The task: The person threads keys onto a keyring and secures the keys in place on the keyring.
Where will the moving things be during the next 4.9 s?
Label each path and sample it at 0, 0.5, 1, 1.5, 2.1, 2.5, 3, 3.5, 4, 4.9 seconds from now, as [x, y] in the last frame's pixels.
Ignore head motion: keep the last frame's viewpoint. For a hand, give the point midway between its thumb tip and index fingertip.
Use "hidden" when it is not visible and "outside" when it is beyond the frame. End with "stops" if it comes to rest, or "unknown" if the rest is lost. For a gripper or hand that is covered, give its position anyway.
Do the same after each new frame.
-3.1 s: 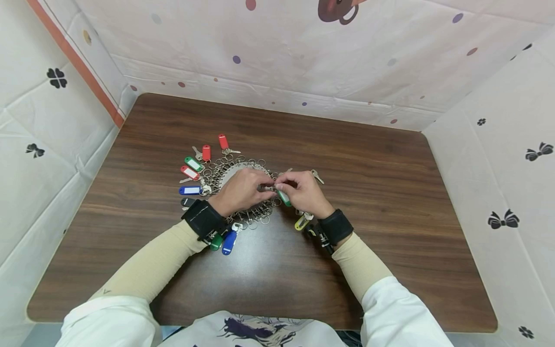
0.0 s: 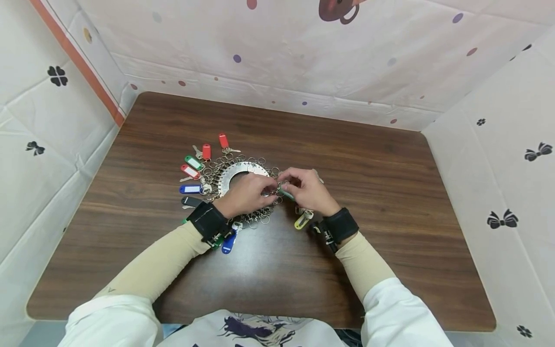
key with green tag: [285, 192] [291, 183] [294, 184] [294, 184] [294, 184] [294, 184] hidden hidden hidden hidden
key with black tag: hidden hidden [309, 178] [310, 177] [309, 178] [308, 178] [281, 203] stops
left hand: [278, 194] [273, 197] [272, 202] [276, 207] [277, 200] [276, 196] [274, 197] [271, 196] [273, 187] [277, 198]
right hand: [281, 184] [293, 176] [313, 168] [318, 172] [314, 178] [311, 174] [281, 192] stops

